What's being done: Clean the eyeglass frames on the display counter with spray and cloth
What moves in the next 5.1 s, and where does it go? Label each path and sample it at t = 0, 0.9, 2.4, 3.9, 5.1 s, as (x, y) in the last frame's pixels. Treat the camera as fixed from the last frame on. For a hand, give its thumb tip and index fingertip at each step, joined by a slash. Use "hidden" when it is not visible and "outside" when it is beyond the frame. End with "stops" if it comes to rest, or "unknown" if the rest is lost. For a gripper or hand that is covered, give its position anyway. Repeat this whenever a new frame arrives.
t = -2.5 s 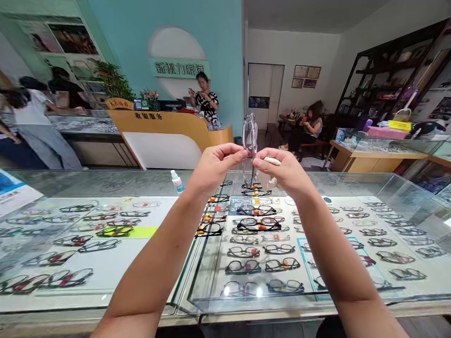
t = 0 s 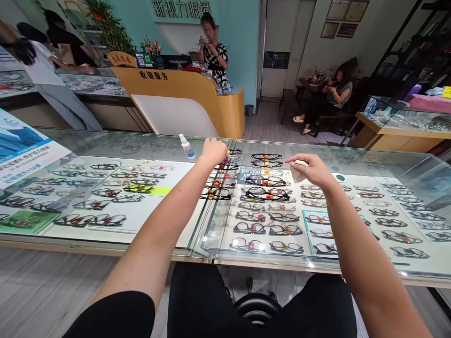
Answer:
black round-framed eyeglasses: (232, 152) (239, 143) (258, 160) (267, 168) (244, 153)
beige cleaning cloth: (298, 171) (301, 170) (284, 174) (289, 163) (297, 162)
left hand: (224, 156)/(224, 157) (242, 146)/(235, 146) (261, 164)/(253, 167) (271, 174)/(264, 175) (249, 153)/(243, 156)
right hand: (287, 164)/(285, 165) (288, 155)/(294, 168) (271, 163)/(271, 170) (267, 162)/(282, 148) (283, 156)/(291, 155)

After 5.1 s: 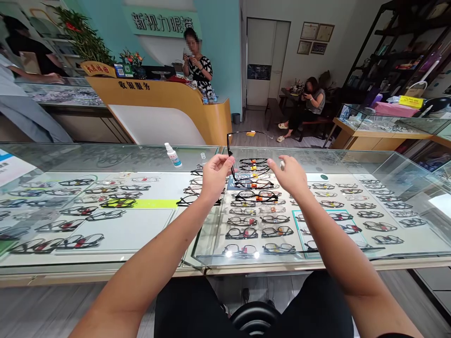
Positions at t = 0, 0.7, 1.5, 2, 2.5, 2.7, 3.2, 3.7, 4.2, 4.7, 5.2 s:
black round-framed eyeglasses: (231, 158) (250, 168) (259, 166) (262, 164) (260, 165) (260, 165) (265, 161) (253, 170) (246, 176) (258, 163) (261, 161)
small spray bottle: (173, 156) (173, 156) (173, 156) (173, 156) (168, 156) (167, 155) (205, 152) (228, 171) (231, 173) (238, 175) (201, 150)
beige cleaning cloth: (282, 164) (260, 179) hidden hidden hidden hidden hidden (254, 183) (248, 191) (256, 178) (261, 176)
left hand: (236, 157)/(231, 161) (253, 175)/(241, 173) (213, 148)/(207, 147) (176, 158)/(163, 152) unknown
right hand: (269, 159)/(277, 158) (244, 185)/(245, 178) (254, 172)/(251, 176) (259, 168)/(255, 175) (257, 170)/(254, 176) (258, 170)/(254, 175) (263, 163)/(259, 172) (252, 171)/(246, 184) (247, 178)/(237, 189) (260, 163)/(245, 169) (263, 160)/(250, 164)

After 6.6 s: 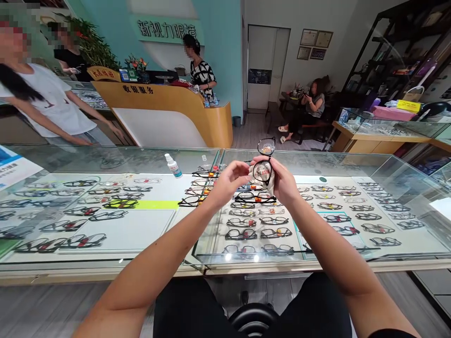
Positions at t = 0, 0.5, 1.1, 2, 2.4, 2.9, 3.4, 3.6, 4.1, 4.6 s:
beige cleaning cloth: (264, 176) (251, 175) (234, 165) (252, 182) (248, 188) (247, 185) (248, 191) (243, 187) (237, 174) (233, 185)
left hand: (252, 177)/(247, 169) (260, 178)/(258, 176) (246, 169)/(242, 159) (247, 170)/(237, 154) (253, 175)/(242, 175) (248, 172)/(243, 178) (253, 179)/(243, 187) (248, 175)/(240, 182) (234, 160)/(229, 170) (239, 168)/(235, 168)
right hand: (268, 158)/(257, 163) (263, 160)/(249, 162) (270, 155)/(256, 155) (270, 156)/(258, 165) (267, 158)/(256, 169) (266, 159)/(255, 169) (267, 158)/(256, 169) (268, 157)/(256, 167) (266, 159)/(252, 167) (261, 162)/(247, 169)

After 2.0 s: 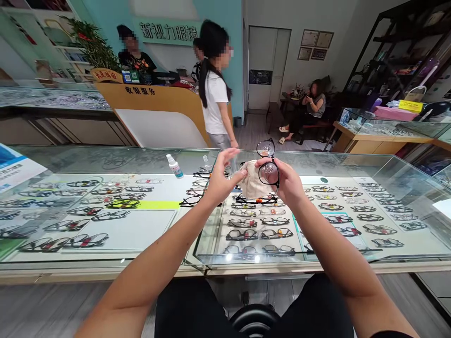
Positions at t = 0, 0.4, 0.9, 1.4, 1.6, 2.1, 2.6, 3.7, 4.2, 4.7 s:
black round-framed eyeglasses: (267, 161) (265, 162) (265, 163) (266, 162) (267, 161) (265, 162) (261, 165) (255, 170) stops
beige cleaning cloth: (254, 182) (250, 189) (249, 185) (249, 191) (245, 187) (239, 175) (235, 186) (244, 194) (249, 195) (246, 192)
left hand: (249, 171)/(239, 155) (254, 175)/(244, 176) (250, 172)/(245, 179) (255, 179)/(245, 187) (250, 175)/(241, 182) (235, 161)/(231, 170) (241, 168)/(237, 168) (256, 181)/(233, 168) (259, 180)/(242, 186) (258, 181)/(257, 181)
right hand: (272, 156)/(259, 165) (269, 159)/(258, 170) (268, 160)/(257, 170) (269, 159)/(258, 169) (270, 158)/(258, 168) (268, 159)/(254, 167) (263, 162)/(249, 170) (256, 170)/(239, 176) (256, 173)/(240, 183) (256, 170)/(239, 176)

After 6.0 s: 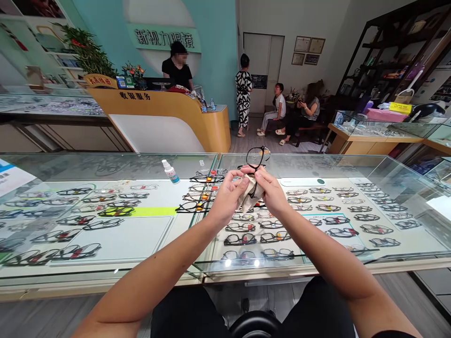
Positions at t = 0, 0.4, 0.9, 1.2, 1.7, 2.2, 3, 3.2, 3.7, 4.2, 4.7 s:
black round-framed eyeglasses: (254, 170) (254, 169) (252, 171) (249, 173) (248, 173) (252, 172) (252, 172) (255, 168) (246, 182) stops
beige cleaning cloth: (249, 190) (249, 189) (245, 191) (244, 195) (244, 190) (250, 193) (249, 193) (245, 189) (237, 177) (236, 182) (235, 183)
left hand: (252, 178)/(243, 177) (252, 178)/(250, 171) (256, 181)/(254, 176) (256, 185)/(254, 190) (253, 179)/(250, 184) (257, 188)/(254, 188) (250, 178)/(251, 189) (245, 172)/(247, 184) (233, 159)/(242, 170) (245, 177)/(242, 178) (238, 167)/(238, 180)
right hand: (253, 171)/(239, 175) (253, 171)/(238, 173) (252, 172)/(237, 176) (251, 174)/(237, 178) (249, 175)/(231, 176) (254, 172)/(244, 175) (252, 173)/(243, 177) (258, 168)/(248, 172) (247, 180)/(241, 187) (249, 179)/(245, 189) (245, 181)/(241, 191)

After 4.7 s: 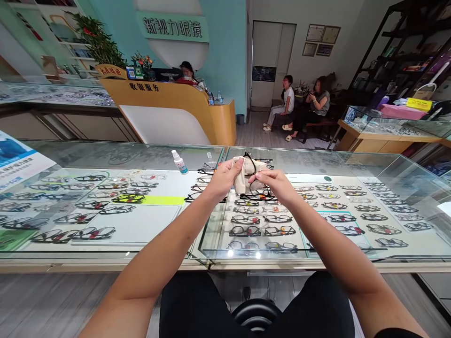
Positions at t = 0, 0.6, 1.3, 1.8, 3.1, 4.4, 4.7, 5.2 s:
black round-framed eyeglasses: (254, 176) (253, 176) (254, 174) (257, 170) (275, 153) (264, 134) (254, 83) (255, 96)
beige cleaning cloth: (244, 175) (244, 176) (248, 173) (247, 173) (250, 177) (218, 138) (189, 96) (207, 104)
left hand: (248, 159)/(246, 172) (247, 159)/(248, 169) (253, 165)/(250, 166) (241, 153)/(248, 162) (254, 164)/(252, 169) (259, 154)/(232, 113) (244, 107)/(201, 53) (248, 106)/(223, 82)
right hand: (254, 173)/(249, 183) (254, 174)/(249, 184) (256, 171)/(251, 182) (260, 168)/(252, 175) (279, 151)/(268, 153) (301, 124)/(287, 117) (283, 114)/(305, 66) (277, 114)/(286, 92)

